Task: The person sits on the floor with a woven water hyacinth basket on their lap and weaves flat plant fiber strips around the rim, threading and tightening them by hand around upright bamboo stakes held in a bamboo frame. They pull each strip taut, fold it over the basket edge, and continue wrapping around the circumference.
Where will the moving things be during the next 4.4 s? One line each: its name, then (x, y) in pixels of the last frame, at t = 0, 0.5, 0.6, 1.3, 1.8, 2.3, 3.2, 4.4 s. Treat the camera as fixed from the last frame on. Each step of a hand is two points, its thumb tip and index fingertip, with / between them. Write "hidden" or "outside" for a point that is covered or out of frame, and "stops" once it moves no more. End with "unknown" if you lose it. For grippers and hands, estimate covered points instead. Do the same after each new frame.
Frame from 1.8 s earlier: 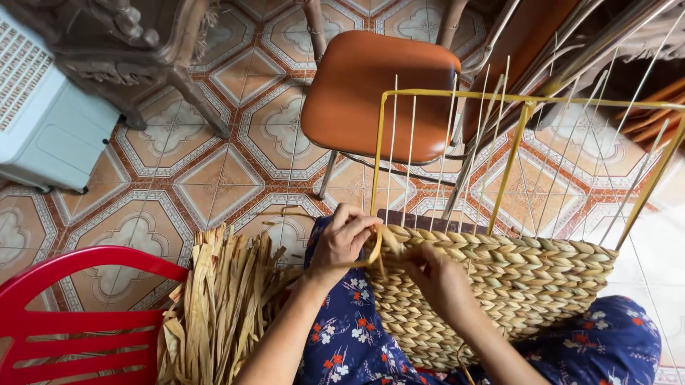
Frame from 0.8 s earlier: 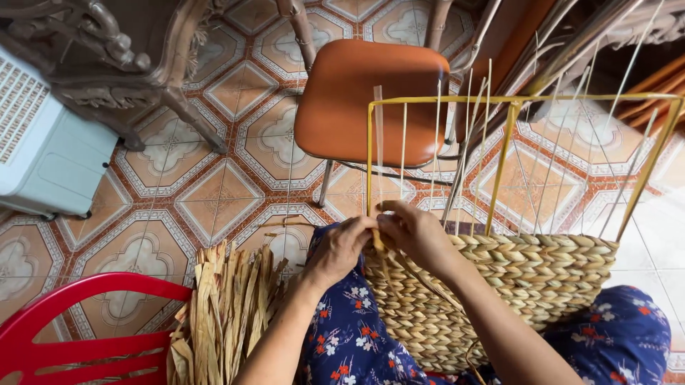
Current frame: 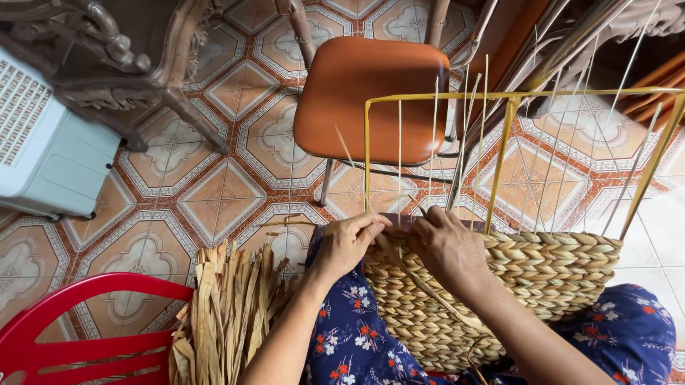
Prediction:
woven basket with bamboo frame: (490, 289) (482, 287) (482, 284) (481, 287) (482, 285) (482, 286) (477, 284) (480, 289)
thin water hyacinth strip: (417, 280) (414, 280) (414, 280) (419, 245) (422, 205) (433, 212) (440, 243) (506, 273)
left hand: (382, 226)/(387, 222) (333, 219)/(344, 213) (348, 219)/(365, 214) (382, 230)/(383, 218) (384, 228)/(387, 219) (388, 219)/(390, 218) (381, 225)/(389, 211) (396, 232)/(395, 225)
right hand: (411, 240)/(418, 230) (568, 275)/(584, 268) (562, 269)/(568, 254) (432, 278)/(418, 253) (403, 217)/(402, 199) (452, 243)/(437, 241) (477, 258)/(481, 261) (418, 238)/(416, 213)

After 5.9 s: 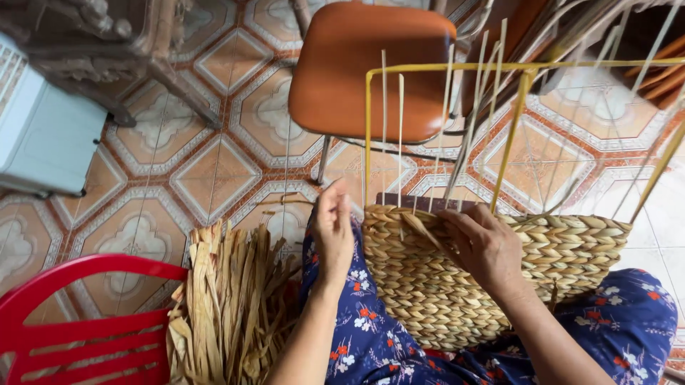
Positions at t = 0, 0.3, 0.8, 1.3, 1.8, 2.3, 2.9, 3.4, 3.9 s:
thin water hyacinth strip: (428, 233) (430, 236) (439, 245) (439, 245) (439, 245) (439, 245) (439, 245) (437, 258) (432, 259)
long wide water hyacinth strip: hidden hidden hidden (282, 239) (449, 299) (444, 295) (613, 285) (551, 266) (547, 246)
left hand: (349, 199)/(349, 184) (368, 210)/(379, 207) (259, 275)/(242, 275) (268, 267)/(277, 267) (411, 301)/(418, 303) (400, 291)/(395, 272) (292, 282)/(294, 270) (410, 224)/(409, 216) (406, 230)/(404, 226)
right hand: (446, 228)/(444, 216) (452, 228)/(449, 216) (540, 240)/(540, 236) (529, 262)/(525, 248) (508, 274)/(496, 261) unknown

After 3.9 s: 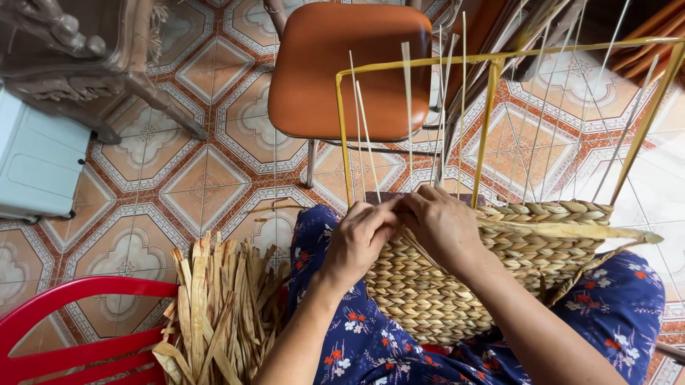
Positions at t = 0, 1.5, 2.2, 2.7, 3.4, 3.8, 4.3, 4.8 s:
thin water hyacinth strip: (423, 251) (450, 188) (465, 226) (465, 235) (437, 234) (442, 244) (451, 242) (435, 270)
long wide water hyacinth strip: (535, 229) (557, 303) (552, 320) (507, 291) (555, 299) (531, 199) (523, 185) (486, 284)
left hand: (393, 225)/(391, 221) (410, 209)/(410, 207) (408, 211)/(406, 205) (419, 207)/(414, 203) (421, 209)/(420, 208) (429, 219)/(426, 218) (422, 214)/(429, 210) (422, 213)/(424, 212)
right hand: (400, 217)/(408, 206) (477, 215)/(463, 219) (502, 239)/(507, 234) (488, 251)/(509, 227) (437, 247)/(449, 232) (450, 226)/(449, 213) (489, 201)/(476, 199) (490, 242)/(473, 222)

